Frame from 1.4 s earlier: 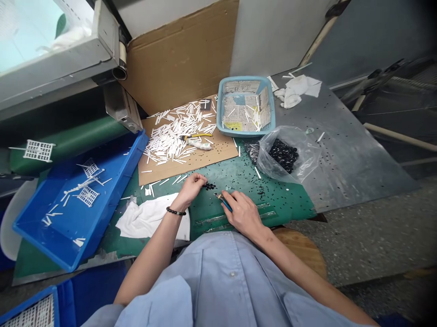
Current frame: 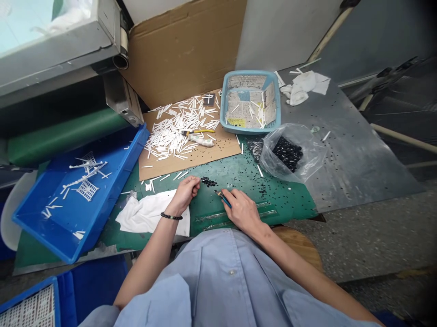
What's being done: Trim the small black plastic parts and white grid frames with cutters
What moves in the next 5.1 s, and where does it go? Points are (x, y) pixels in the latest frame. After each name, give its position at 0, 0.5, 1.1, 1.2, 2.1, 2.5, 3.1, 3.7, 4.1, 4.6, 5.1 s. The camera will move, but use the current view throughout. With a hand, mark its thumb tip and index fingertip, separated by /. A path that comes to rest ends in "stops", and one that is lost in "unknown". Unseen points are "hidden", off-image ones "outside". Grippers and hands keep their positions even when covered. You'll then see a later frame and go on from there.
left hand: (200, 180)/(199, 183) (199, 181)/(200, 181) (207, 190)/(208, 186) (207, 190)/(209, 186) (210, 193)/(209, 190) (211, 193)/(210, 190) (201, 181)/(200, 184) (204, 179)/(204, 182) (209, 186)/(205, 193) (210, 189)/(206, 196) (208, 191)/(205, 197)
right hand: (225, 200)/(222, 190) (225, 200)/(222, 190) (221, 199)/(218, 188) (221, 199)/(218, 188) (220, 202)/(217, 189) (222, 202)/(218, 189) (223, 201)/(220, 191) (223, 202)/(220, 192) (221, 199)/(218, 189) (215, 196)/(214, 187) (222, 201)/(217, 191)

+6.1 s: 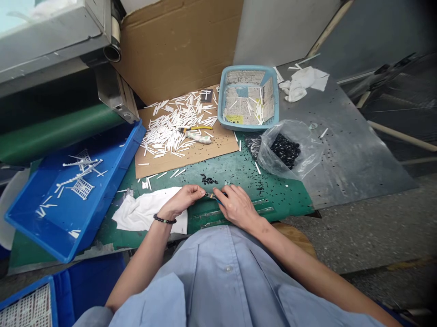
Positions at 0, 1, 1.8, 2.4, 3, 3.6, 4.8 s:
blue-handled cutters: (217, 199) (225, 200) (234, 195) (231, 198) (221, 196) (219, 199) (225, 199)
left hand: (208, 191)/(203, 198) (206, 191)/(204, 194) (203, 175)/(202, 176) (200, 180)/(199, 178) (206, 186)/(207, 183) (207, 192)/(208, 189) (204, 176)/(204, 178)
right hand: (220, 201)/(214, 190) (218, 210)/(220, 190) (238, 188)/(224, 192) (226, 204)/(224, 190) (221, 200)/(219, 184) (223, 203)/(217, 191) (225, 202)/(223, 191)

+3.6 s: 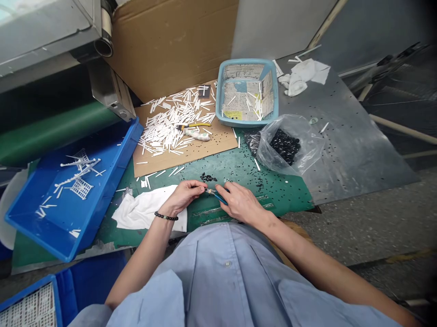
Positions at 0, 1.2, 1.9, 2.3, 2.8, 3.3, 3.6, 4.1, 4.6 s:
left hand: (206, 190)/(207, 187) (203, 173)/(204, 176) (207, 182)/(202, 185) (207, 183)/(204, 187) (206, 185)/(204, 188) (194, 181)/(194, 180) (199, 171)/(200, 175) (201, 178)/(204, 177) (205, 183)/(202, 187)
right hand: (222, 201)/(216, 188) (224, 199)/(223, 188) (222, 195)/(219, 181) (222, 197)/(219, 182) (222, 198)/(217, 184) (221, 198)/(218, 186) (223, 197)/(221, 185) (227, 189)/(214, 191) (222, 198)/(221, 182)

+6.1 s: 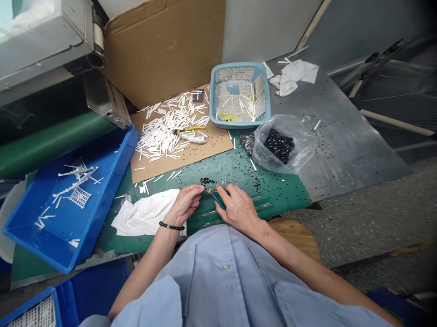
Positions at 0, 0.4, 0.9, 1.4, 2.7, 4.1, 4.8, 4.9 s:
blue-handled cutters: (217, 198) (217, 199) (215, 200) (219, 198) (221, 197) (229, 196) (223, 198) (222, 198)
handful of small black plastic parts: hidden hidden hidden (194, 193) hidden (187, 185) hidden hidden
left hand: (206, 187)/(202, 191) (205, 187)/(199, 194) (205, 189)/(199, 196) (200, 186)/(198, 190) (206, 184)/(201, 188) (192, 179)/(194, 182) (205, 186)/(204, 188) (206, 187)/(203, 191)
right hand: (219, 201)/(217, 186) (219, 202)/(217, 188) (218, 203)/(214, 190) (218, 202)/(215, 189) (220, 200)/(220, 185) (231, 188)/(220, 191) (220, 203)/(220, 190) (220, 202)/(220, 188)

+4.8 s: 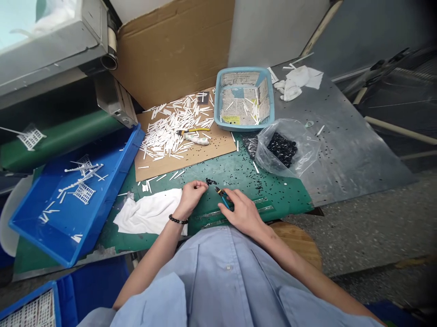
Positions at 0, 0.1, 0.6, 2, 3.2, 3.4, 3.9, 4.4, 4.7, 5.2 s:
blue-handled cutters: (225, 199) (224, 199) (222, 202) (222, 208) (228, 205) (228, 204) (226, 202) (224, 200) stops
left hand: (208, 186)/(207, 188) (209, 188)/(206, 191) (209, 195)/(205, 197) (212, 198)/(206, 202) (209, 181)/(206, 183) (209, 182)/(209, 183) (202, 185)/(199, 185) (205, 185)/(201, 187) (207, 192)/(205, 191) (208, 195)/(206, 195)

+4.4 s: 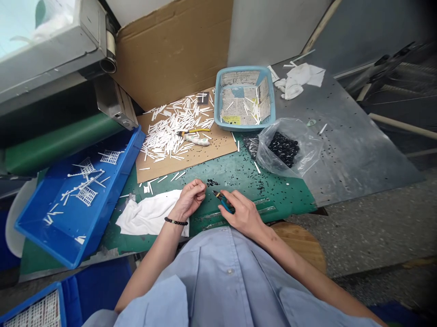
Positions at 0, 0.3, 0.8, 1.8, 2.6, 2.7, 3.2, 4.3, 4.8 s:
blue-handled cutters: (225, 202) (222, 201) (222, 203) (225, 208) (264, 217) (272, 220) (268, 220) (236, 203) (227, 202)
left hand: (206, 186)/(201, 188) (208, 193)/(206, 192) (208, 197)/(207, 196) (209, 201)/(208, 199) (290, 136)/(290, 141) (313, 128)/(314, 126) (278, 133)/(278, 130) (200, 179)/(200, 177) (206, 185)/(207, 181)
right hand: (222, 205)/(220, 192) (222, 205)/(220, 190) (223, 207)/(220, 193) (224, 210)/(220, 199) (266, 205)/(254, 202) (273, 210)/(259, 204) (273, 209)/(258, 203) (229, 197)/(225, 197) (222, 206)/(222, 194)

